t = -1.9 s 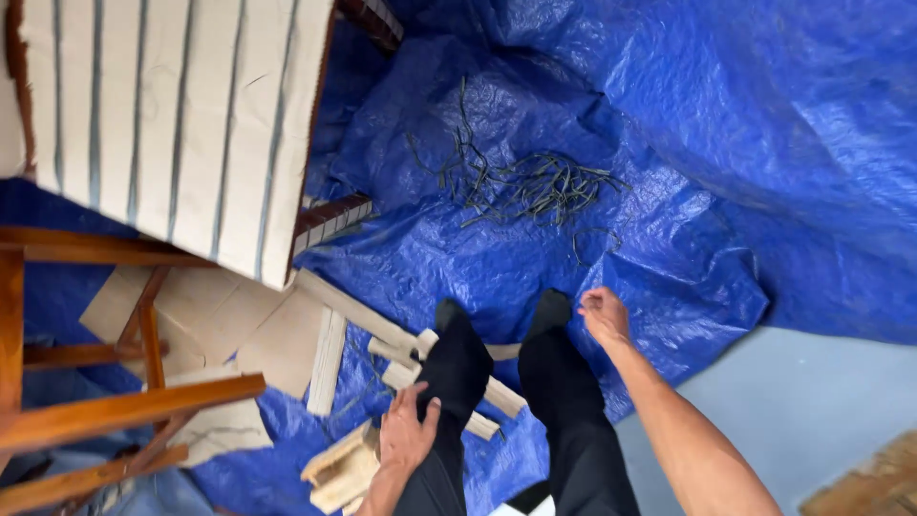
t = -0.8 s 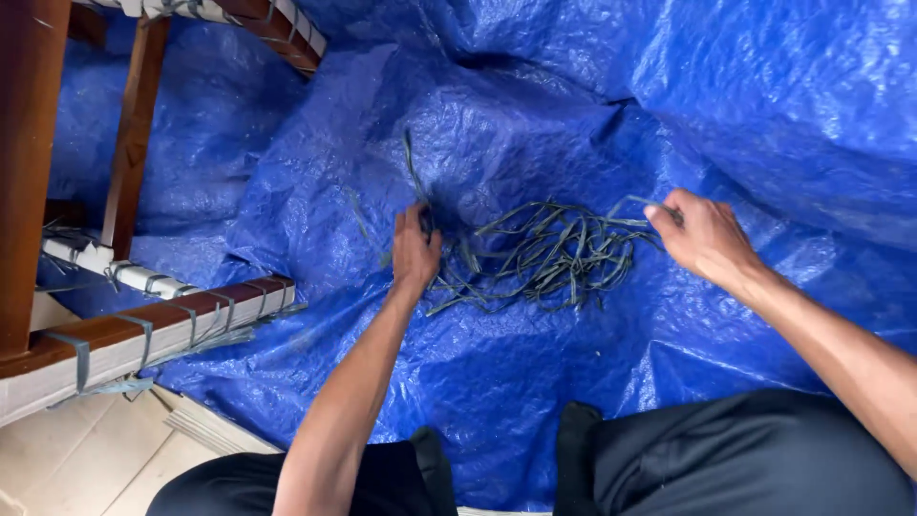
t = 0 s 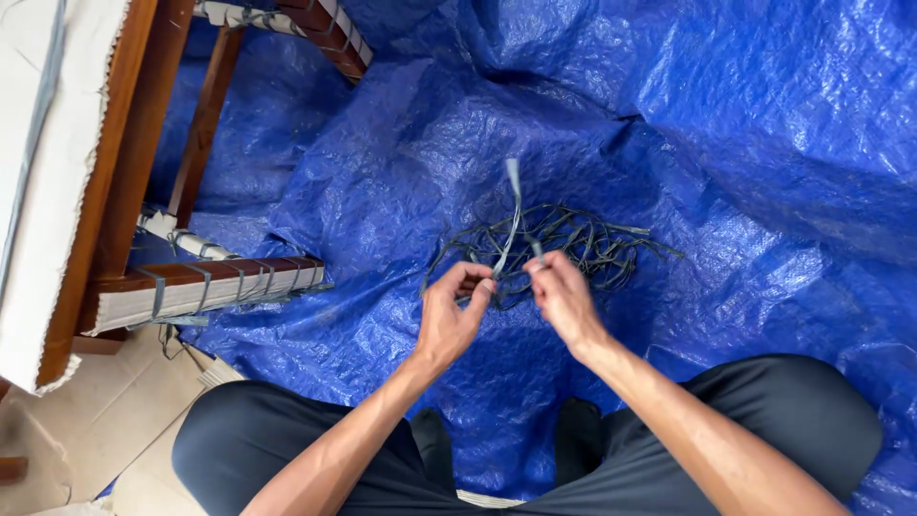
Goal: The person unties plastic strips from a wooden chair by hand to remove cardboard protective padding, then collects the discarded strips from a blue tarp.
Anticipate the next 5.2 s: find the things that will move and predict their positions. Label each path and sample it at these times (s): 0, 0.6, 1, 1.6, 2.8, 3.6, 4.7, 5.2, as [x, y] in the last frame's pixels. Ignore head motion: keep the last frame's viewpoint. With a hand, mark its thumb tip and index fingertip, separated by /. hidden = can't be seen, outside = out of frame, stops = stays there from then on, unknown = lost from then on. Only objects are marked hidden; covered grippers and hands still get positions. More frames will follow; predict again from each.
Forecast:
tangled bundle of grey plastic strips: [559, 251] [527, 255] [491, 257] [455, 289] [373, 367] [365, 320] [287, 345] [358, 397]
left hand: [488, 282]/[489, 275] [448, 264]/[432, 247] [477, 271]/[492, 258] [452, 330]/[454, 309] [186, 328]/[119, 313] [118, 358]/[131, 351] [278, 375]/[283, 359] outside
right hand: [535, 267]/[528, 271] [608, 243]/[622, 227] [487, 264]/[502, 251] [478, 263]/[475, 268] [392, 332]/[400, 341] [377, 294]/[384, 295] [335, 360]/[343, 355] [368, 344]/[397, 362]

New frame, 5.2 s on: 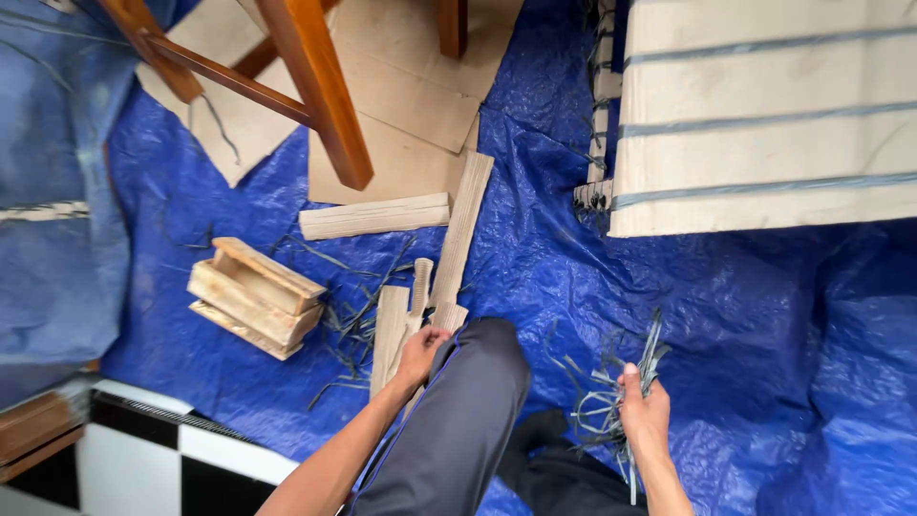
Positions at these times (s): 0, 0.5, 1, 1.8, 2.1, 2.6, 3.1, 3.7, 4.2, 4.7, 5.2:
tangled bundle of grey plastic strips: [619, 398] [565, 473] [508, 453] [255, 271] [264, 291] [366, 257] [350, 193] [354, 208] [381, 229] [412, 254] [342, 231]
small wooden stool: [258, 298] [258, 298] [258, 298] [258, 298] [258, 298] [275, 323] [264, 337] [308, 338] stops
left hand: [445, 337]/[448, 336] [386, 448]/[389, 441] [220, 482]/[230, 476] [26, 186]/[37, 176] [137, 257]/[157, 239] [284, 286]/[295, 285] [266, 319]/[281, 314] [135, 337]/[160, 318] [177, 240]/[159, 246] [30, 173]/[28, 171] [89, 188]/[94, 185]
right hand: [628, 368]/[619, 384] [573, 432]/[567, 454] [509, 407]/[508, 428] [295, 252]/[280, 271] [302, 266]/[289, 282] [360, 223]/[371, 240] [336, 179]/[354, 189] [345, 228]/[364, 230] [308, 252]/[320, 252] [403, 253]/[419, 266] [337, 256]/[342, 264]

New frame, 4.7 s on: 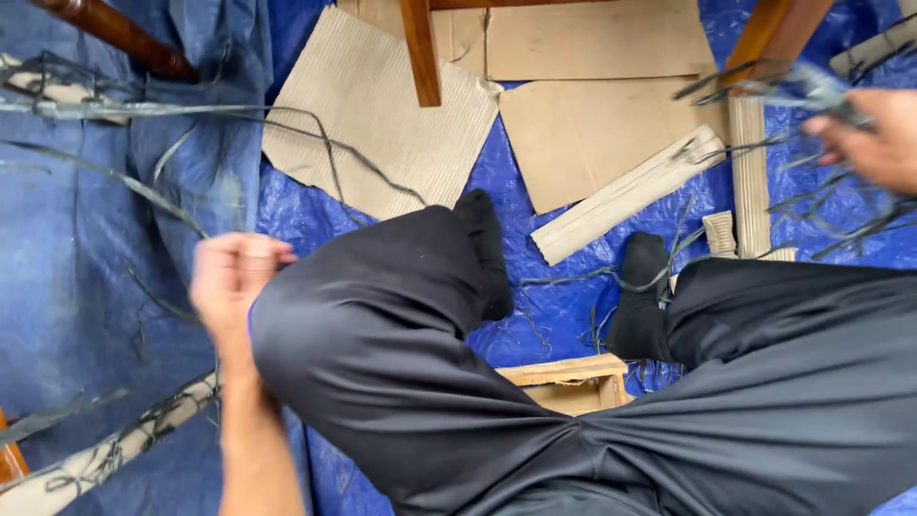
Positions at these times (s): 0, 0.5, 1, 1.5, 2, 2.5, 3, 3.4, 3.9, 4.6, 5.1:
tangled bundle of grey plastic strips: [817, 122] [692, 148] [582, 123] [598, 192] [589, 220] [595, 211] [610, 187] [600, 196] [649, 185] [686, 158] [719, 155]
flat cardboard strip: [628, 195] [628, 195] [628, 195] [628, 195] [628, 195] [628, 195] [628, 195] [628, 195] [628, 195] [628, 195] [674, 165]
corrugated cardboard strip: [719, 234] [719, 234] [719, 234] [719, 234] [696, 281] [672, 268] [689, 158] [683, 162] [748, 132] [828, 118] outside
narrow crumpled cardboard strip: [723, 252] [723, 252] [723, 252] [723, 252] [723, 252] [723, 252] [723, 252] [724, 246] [761, 164] [821, 201] [821, 201]
loose clump of dark plastic strips: [719, 307] [719, 307] [719, 307] [719, 307] [673, 259] [643, 248] [653, 220] [620, 260] hidden hidden hidden
left hand: [262, 246]/[255, 245] [467, 167]/[466, 163] [600, 139]/[582, 160] [595, 172]/[594, 180] [585, 220]/[576, 215] [585, 228]/[578, 217] [608, 215]/[602, 205] [595, 229]/[591, 213] [657, 206]/[640, 195] [536, 222]/[530, 197] [497, 252]/[487, 231]
right hand: [811, 123]/[826, 135] [712, 178]/[702, 197] [569, 142]/[560, 149] [664, 232]/[691, 210] [647, 264]/[687, 266] [696, 362]/[728, 378] [647, 226]/[663, 218] [718, 262]/[741, 264] [684, 216]/[719, 204] [689, 213]/[704, 186] [620, 205]/[645, 168]

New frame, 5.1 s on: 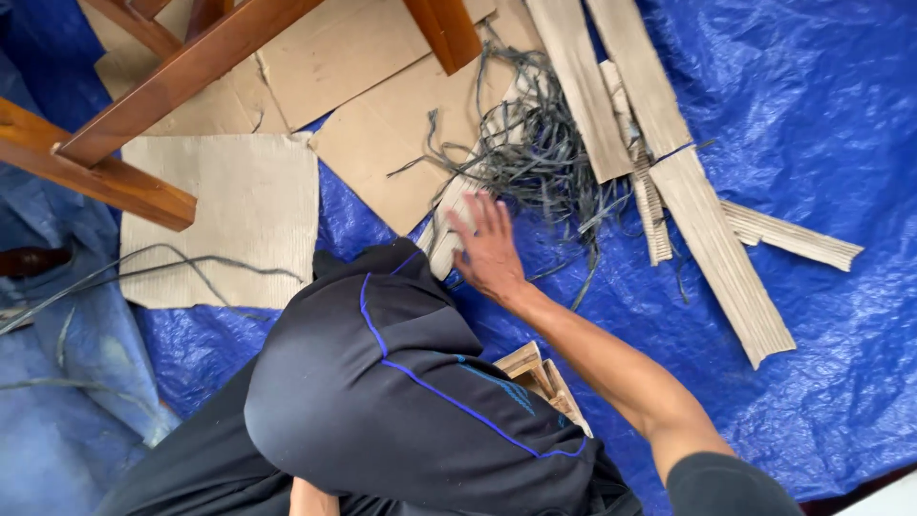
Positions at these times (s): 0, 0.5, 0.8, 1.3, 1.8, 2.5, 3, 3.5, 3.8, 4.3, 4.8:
tangled bundle of grey plastic strips: [542, 151] [542, 151] [542, 151] [551, 129] stops
flat cardboard strip: [461, 208] [501, 219] [500, 252] stops
small bunch of grey plastic strips: hidden hidden hidden hidden hidden hidden hidden [483, 175] [460, 200] [395, 228] [389, 200]
left hand: [329, 371]/[324, 344] [331, 396]/[327, 376] [330, 384]/[326, 366] [294, 404]/[290, 375] [441, 314]/[441, 302] [551, 140]/[552, 116] [531, 110]/[534, 102] [476, 183]/[479, 173] [451, 235]/[449, 232] [380, 208]/[410, 209] [391, 204]/[409, 200]
right hand: [461, 244]/[460, 202] [491, 228]/[487, 218] [523, 269]/[511, 247] [582, 124]/[577, 124] [609, 130]/[603, 123] [600, 128]/[605, 80] [582, 29]/[576, 37] [493, 141]/[486, 169] [461, 178]/[453, 197] [404, 253]/[413, 256] [394, 205]/[389, 198]

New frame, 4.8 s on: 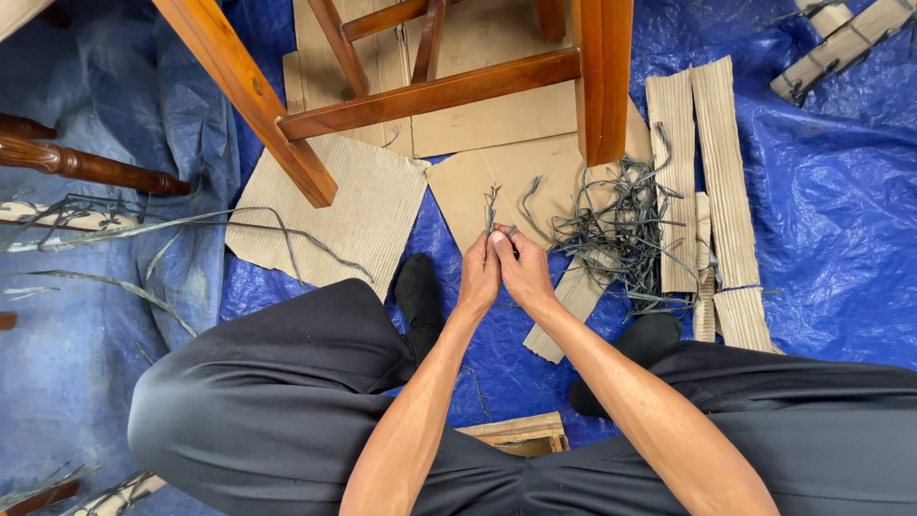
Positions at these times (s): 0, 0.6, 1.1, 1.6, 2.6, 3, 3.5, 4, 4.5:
small bunch of grey plastic strips: [493, 229] [511, 246] [492, 236] [509, 254] [476, 227] [456, 238] stops
left hand: [493, 233]/[505, 235] [501, 259]/[516, 262] [489, 248]/[497, 246] [502, 251]/[511, 275] [483, 223]/[490, 234] [445, 222]/[461, 232] [447, 226]/[462, 237] stops
right hand: [498, 235]/[493, 228] [527, 197]/[506, 212] [480, 230]/[491, 233] [508, 206]/[500, 224] [490, 246]/[495, 240] [506, 251]/[504, 244] [542, 257]/[541, 255] [550, 282]/[540, 265] [542, 269]/[532, 257]

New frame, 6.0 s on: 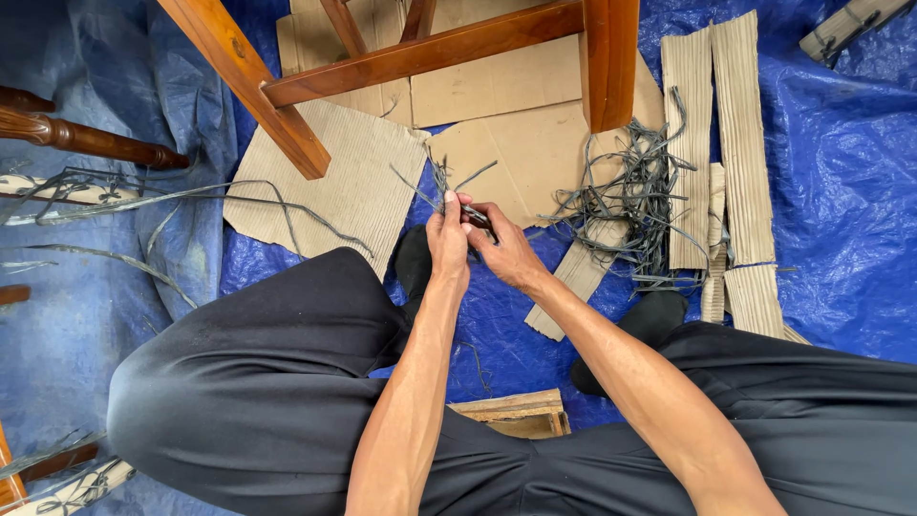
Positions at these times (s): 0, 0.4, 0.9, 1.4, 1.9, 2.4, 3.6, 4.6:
small bunch of grey plastic strips: [453, 208] [453, 205] [401, 208] [441, 211] [469, 216] [460, 214] [451, 214] [465, 219]
left hand: [450, 195]/[470, 203] [446, 188]/[466, 201] [371, 176]/[394, 188] [436, 188]/[451, 203] [484, 207]/[487, 215] [481, 208]/[483, 204] [450, 202]/[463, 216] [473, 202]/[486, 216]
right hand: [467, 225]/[470, 204] [459, 237]/[467, 229] [520, 235]/[529, 235] [630, 183]/[642, 182] [510, 217]/[509, 219] [494, 246]/[486, 237] [477, 246]/[483, 249] [494, 235]/[497, 229]

